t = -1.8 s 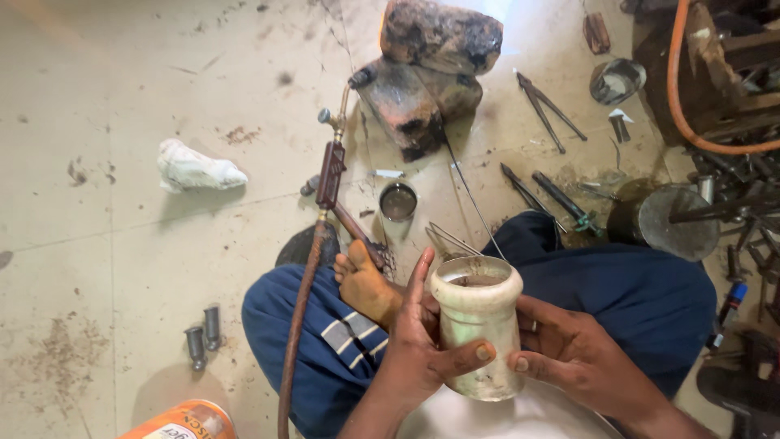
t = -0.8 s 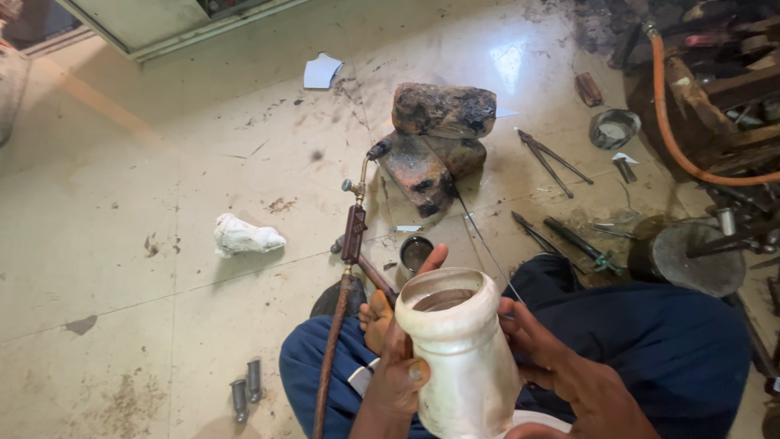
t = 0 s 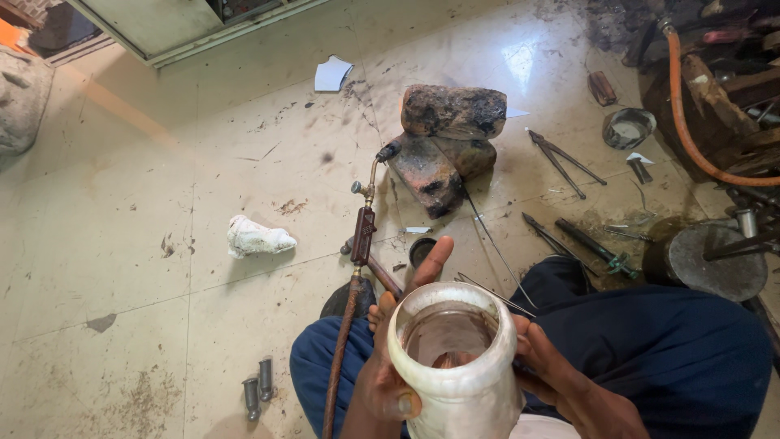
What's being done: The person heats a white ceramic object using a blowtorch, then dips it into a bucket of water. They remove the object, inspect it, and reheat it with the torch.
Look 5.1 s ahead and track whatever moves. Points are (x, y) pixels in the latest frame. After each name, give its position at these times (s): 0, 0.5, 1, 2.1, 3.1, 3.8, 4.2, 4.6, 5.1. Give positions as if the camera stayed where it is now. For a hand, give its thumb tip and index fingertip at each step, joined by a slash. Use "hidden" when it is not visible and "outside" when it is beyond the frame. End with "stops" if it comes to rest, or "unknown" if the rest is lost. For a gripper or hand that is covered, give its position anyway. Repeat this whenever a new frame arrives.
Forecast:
white hollow cylindrical vessel: (457, 366) (476, 325) (483, 303) (562, 300) (516, 314) (512, 335) (506, 336) (502, 327) (461, 220)
left hand: (421, 365)/(416, 232) (489, 353)/(413, 243) (522, 324)/(412, 244) (586, 372)/(509, 277) (562, 391)/(475, 266) (533, 387)/(473, 281) (528, 392)/(473, 283) (521, 393)/(477, 285) (407, 280)/(360, 225)
right hand: (542, 412)/(536, 332) (522, 399)/(544, 297) (537, 365)/(540, 287) (681, 325)/(607, 253) (564, 390)/(572, 273) (538, 392)/(554, 305) (531, 387)/(536, 306) (517, 388)/(525, 305) (472, 274)/(489, 218)

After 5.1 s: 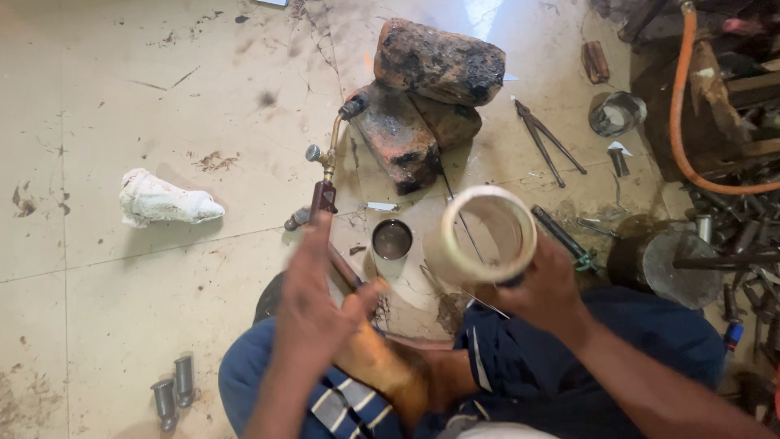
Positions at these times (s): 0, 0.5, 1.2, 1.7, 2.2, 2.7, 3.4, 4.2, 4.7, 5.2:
white hollow cylindrical vessel: (480, 239) (416, 106) (414, 109) (415, 108) (417, 113) stops
brass blowtorch with brown handle and hose: (323, 198) (323, 204) (324, 202) (325, 202) (325, 202) (325, 203) (294, 196) (381, 298) (345, 304) (343, 307)
left hand: (385, 291)/(325, 215) (327, 208)/(336, 204) (337, 214)/(338, 196) (338, 216)/(337, 194) (337, 217)/(337, 194) (337, 213)/(338, 201) (290, 200)/(308, 198) (406, 329)/(394, 309) (378, 320)/(365, 306) (379, 318)/(367, 304)
right hand: (466, 290)/(491, 220) (397, 143)/(425, 93) (394, 142)/(419, 99) (395, 143)/(419, 97) (396, 147)/(419, 106) (396, 154)/(424, 107) (467, 273)/(476, 229) (465, 303)/(460, 282) (405, 330)/(393, 307) (531, 301)/(533, 284)

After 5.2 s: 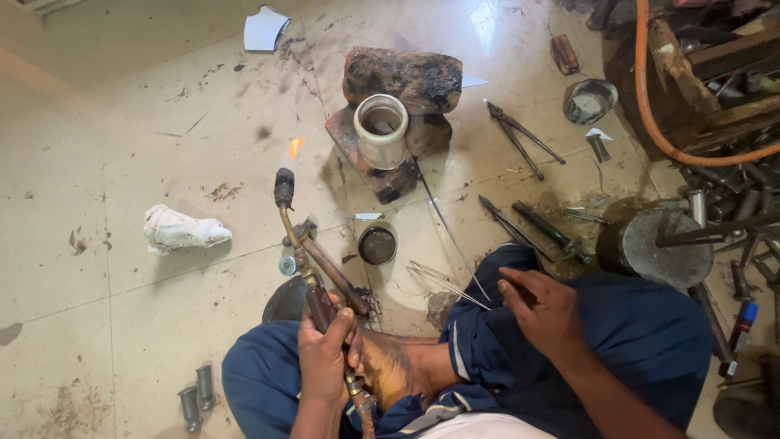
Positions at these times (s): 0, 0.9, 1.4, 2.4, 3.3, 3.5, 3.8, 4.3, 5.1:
brass blowtorch with brown handle and hose: (319, 305) (327, 297) (327, 298) (384, 288) (380, 285) (380, 284) (378, 283) (376, 281) (385, 270)
left hand: (348, 311)/(338, 300) (353, 306)/(343, 296) (353, 307)/(344, 297) (395, 308)/(382, 291) (390, 311)/(376, 291) (390, 310)/(374, 288) (388, 307)/(375, 290) (386, 308)/(370, 284) (395, 296)/(380, 276)
right hand: (498, 286)/(499, 271) (485, 299)/(483, 280) (482, 294)/(480, 278) (339, 246)/(363, 240) (355, 234)/(356, 223) (357, 237)/(358, 225) (344, 242)/(346, 224) (343, 255)/(340, 228) (362, 240)/(360, 208)

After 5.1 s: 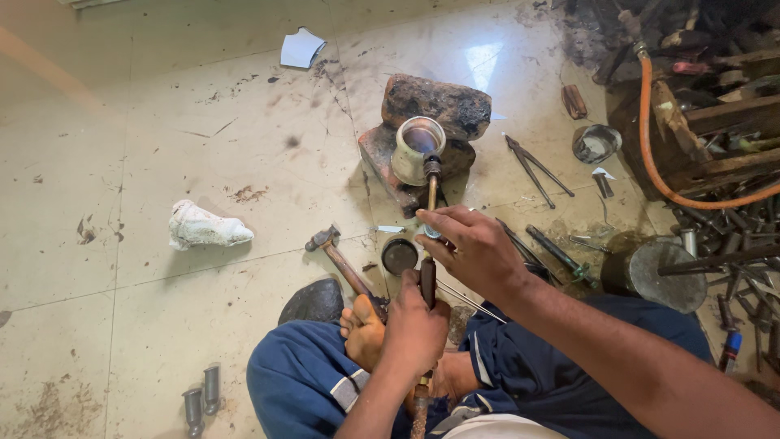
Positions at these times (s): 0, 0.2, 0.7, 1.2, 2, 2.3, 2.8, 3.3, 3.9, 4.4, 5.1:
brass blowtorch with brown handle and hose: (428, 276) (429, 274) (431, 274) (428, 274) (429, 273) (429, 272) (425, 273) (420, 277) (408, 304) (399, 327) (379, 339)
long metal tweezers: (469, 301) (469, 301) (469, 301) (469, 301) (469, 301) (469, 301) (469, 301) (469, 301) (469, 301) (450, 293) (412, 262)
left hand: (437, 300)/(422, 281) (437, 299)/(422, 283) (439, 301)/(427, 282) (436, 300)/(424, 288) (437, 297)/(424, 280) (437, 297)/(423, 281) (433, 300)/(421, 286) (429, 300)/(416, 286) (419, 326)/(412, 307) (409, 346)/(404, 326) (388, 362)/(385, 337)
right hand: (420, 243)/(421, 213) (421, 240)/(421, 212) (424, 240)/(425, 211) (422, 240)/(421, 213) (418, 244)/(424, 203) (421, 237)/(424, 205) (415, 245)/(423, 202) (480, 259)/(491, 234) (476, 284)/(476, 269) (459, 303)/(458, 287) (419, 261)/(420, 262)

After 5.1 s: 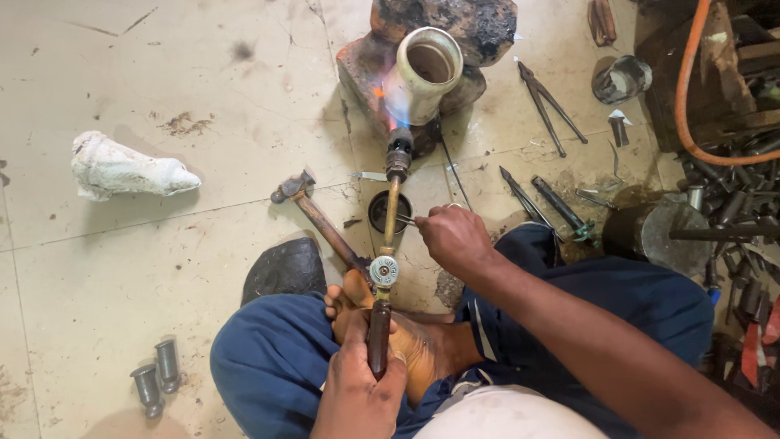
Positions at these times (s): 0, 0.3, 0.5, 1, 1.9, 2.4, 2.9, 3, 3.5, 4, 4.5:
brass blowtorch with brown handle and hose: (379, 324) (377, 326) (375, 324) (375, 323) (375, 323) (375, 322) (375, 325) (373, 325) (372, 323) (369, 319) (366, 292)
long metal tweezers: (408, 221) (402, 221) (400, 221) (401, 218) (407, 224) (402, 224) (401, 225) (400, 224) (398, 217) (421, 208) (455, 56)
left hand: (392, 353)/(386, 321) (391, 354)/(383, 320) (389, 353)/(382, 319) (388, 351)/(380, 317) (389, 351)/(382, 321) (388, 348)/(382, 316) (389, 352)/(381, 321) (388, 351)/(380, 321) (386, 350)/(378, 316) (382, 347)/(375, 314) (388, 314)/(371, 284)
right hand: (419, 221)/(418, 221) (413, 220)/(414, 222) (411, 220)/(413, 224) (414, 215)/(409, 219) (420, 225)/(416, 223) (424, 224)/(415, 224) (423, 223)/(412, 223) (421, 223)/(411, 224) (420, 214)/(411, 218) (449, 218)/(444, 205) (510, 74)/(501, 66)

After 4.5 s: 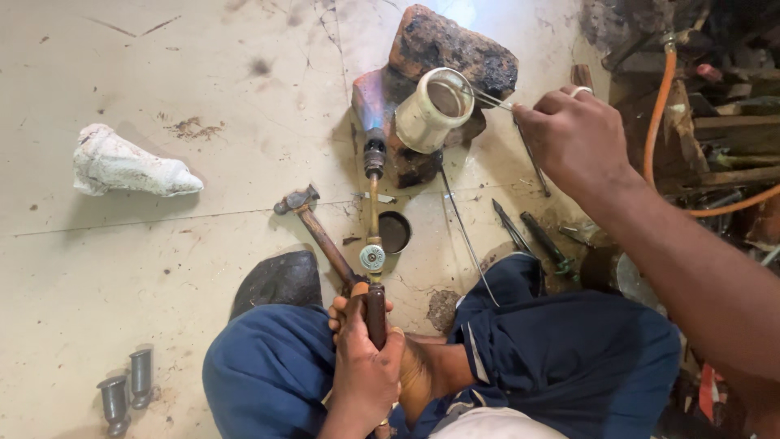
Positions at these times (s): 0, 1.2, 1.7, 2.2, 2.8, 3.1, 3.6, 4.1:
brass blowtorch with brown handle and hose: (375, 307) (381, 305) (381, 306) (381, 306) (447, 259) (449, 261) (449, 264) (455, 263)
long metal tweezers: (485, 98) (471, 85) (470, 87) (473, 90) (463, 152) (467, 154) (475, 157) (486, 157)
left hand: (396, 330)/(380, 299) (395, 328)/(388, 304) (395, 329)/(389, 306) (394, 330)/(387, 304) (463, 291)/(446, 267) (467, 294)/(447, 271) (466, 298)/(450, 275) (474, 294)/(451, 276)
right hand: (523, 118)/(514, 111) (492, 102)/(505, 94) (488, 101)/(497, 87) (510, 108)/(503, 93) (450, 223)/(491, 155) (453, 213)/(486, 154) (459, 220)/(492, 160) (464, 219)/(490, 168)

